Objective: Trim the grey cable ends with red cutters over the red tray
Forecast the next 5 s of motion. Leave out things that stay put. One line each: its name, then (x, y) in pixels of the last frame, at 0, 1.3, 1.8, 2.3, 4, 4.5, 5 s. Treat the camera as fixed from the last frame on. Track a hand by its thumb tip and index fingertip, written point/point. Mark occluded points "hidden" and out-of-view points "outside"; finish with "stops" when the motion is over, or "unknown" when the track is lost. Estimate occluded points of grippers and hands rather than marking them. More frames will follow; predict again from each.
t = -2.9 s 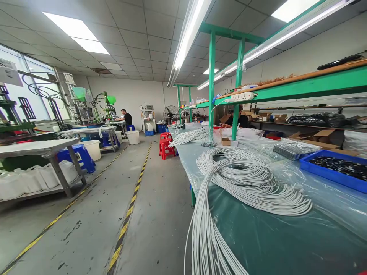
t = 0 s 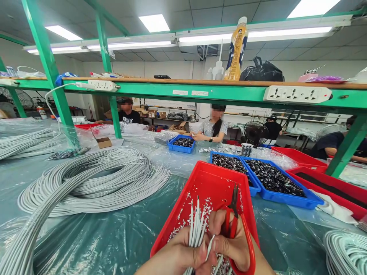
red-handled cutters: (233, 215) (232, 229) (235, 209) (225, 228) hidden hidden (220, 221)
bundle of grey cables: (197, 229) (191, 227) (194, 235) (196, 228) hidden hidden (185, 233)
left hand: (209, 248)/(214, 260) (212, 237)/(209, 251) (219, 245)/(211, 251) (217, 240)/(206, 243) unknown
right hand: (213, 244)/(217, 236) (210, 221)/(212, 234) (223, 203)/(222, 226) (208, 236)/(212, 231) unknown

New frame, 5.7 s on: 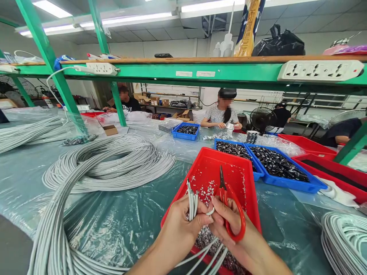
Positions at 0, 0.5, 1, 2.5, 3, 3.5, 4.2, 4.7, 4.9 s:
red-handled cutters: (226, 200) (229, 212) hidden (233, 204) (234, 206) (239, 201) (222, 194) (240, 205) (229, 206)
bundle of grey cables: (193, 205) (194, 202) (198, 216) (199, 211) (199, 209) (200, 208) (188, 193) (195, 183) (196, 181)
left hand: (213, 216)/(210, 221) (212, 212)/(207, 214) (226, 235)/(228, 234) (222, 219)/(218, 233) unknown
right hand: (214, 195)/(214, 211) (204, 216)/(206, 214) unknown

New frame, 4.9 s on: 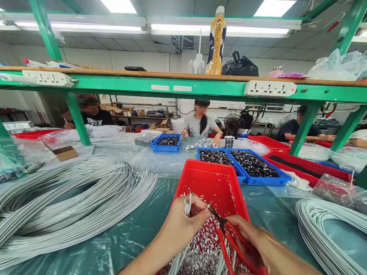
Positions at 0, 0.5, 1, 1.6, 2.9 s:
red-handled cutters: (227, 229) (219, 223) (221, 224) (232, 209) (229, 205)
bundle of grey cables: (188, 208) (183, 208) (183, 203) (192, 211) (192, 215)
left hand: (211, 210)/(205, 216) (204, 209)/(201, 218) (211, 214)/(202, 212) (215, 215)/(212, 224) (220, 219)/(211, 228)
right hand: (239, 270)/(222, 222) (226, 261)/(211, 222) (232, 244)/(215, 220) (217, 221)/(215, 213) (210, 207)/(223, 216)

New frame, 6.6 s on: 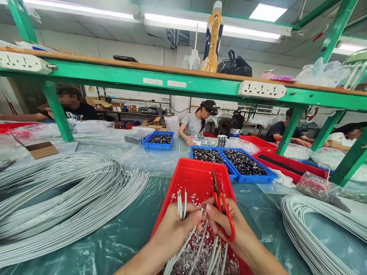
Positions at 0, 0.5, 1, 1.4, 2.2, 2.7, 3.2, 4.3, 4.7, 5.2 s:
red-handled cutters: (220, 202) (233, 199) (237, 218) (215, 225) (229, 226) (221, 228) (220, 227) (234, 220) (233, 216) (233, 198)
bundle of grey cables: (182, 209) (183, 209) (176, 214) (177, 216) (180, 219) (178, 216) (179, 218) (184, 227) (187, 224) (192, 231)
left hand: (206, 212)/(201, 235) (194, 196)/(196, 210) (200, 206)/(196, 212) (196, 210)/(193, 218) (203, 217)/(200, 232) (199, 211)/(200, 223) (198, 213)/(202, 224) (211, 229)/(204, 230) (210, 226)/(206, 244) (210, 258)/(204, 252)
right hand: (203, 208)/(204, 220) (214, 201)/(214, 194) (234, 247)/(231, 195) (221, 259)/(207, 219) (241, 242)/(224, 212) outside/(217, 217) (232, 269)/(214, 215) (203, 227)/(213, 230) (205, 228)/(209, 234) (231, 212)/(227, 188)

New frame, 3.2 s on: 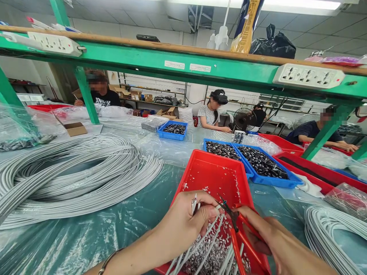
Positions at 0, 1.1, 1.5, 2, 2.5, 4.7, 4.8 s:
red-handled cutters: (236, 223) (261, 223) (259, 217) (257, 197) (239, 222) (242, 201) (236, 200)
bundle of grey cables: (196, 208) (201, 217) (205, 215) (208, 222) (192, 204) hidden (204, 218)
left hand: (217, 207)/(220, 218) (232, 226)/(222, 225) (232, 223)/(224, 239) (228, 254)/(220, 246) (226, 212)/(217, 215) unknown
right hand: (247, 267)/(231, 210) (223, 222)/(233, 227) (224, 223)/(228, 230) (254, 212)/(249, 186) (255, 266)/(231, 213) (229, 223)/(233, 233) (230, 210)/(237, 234)

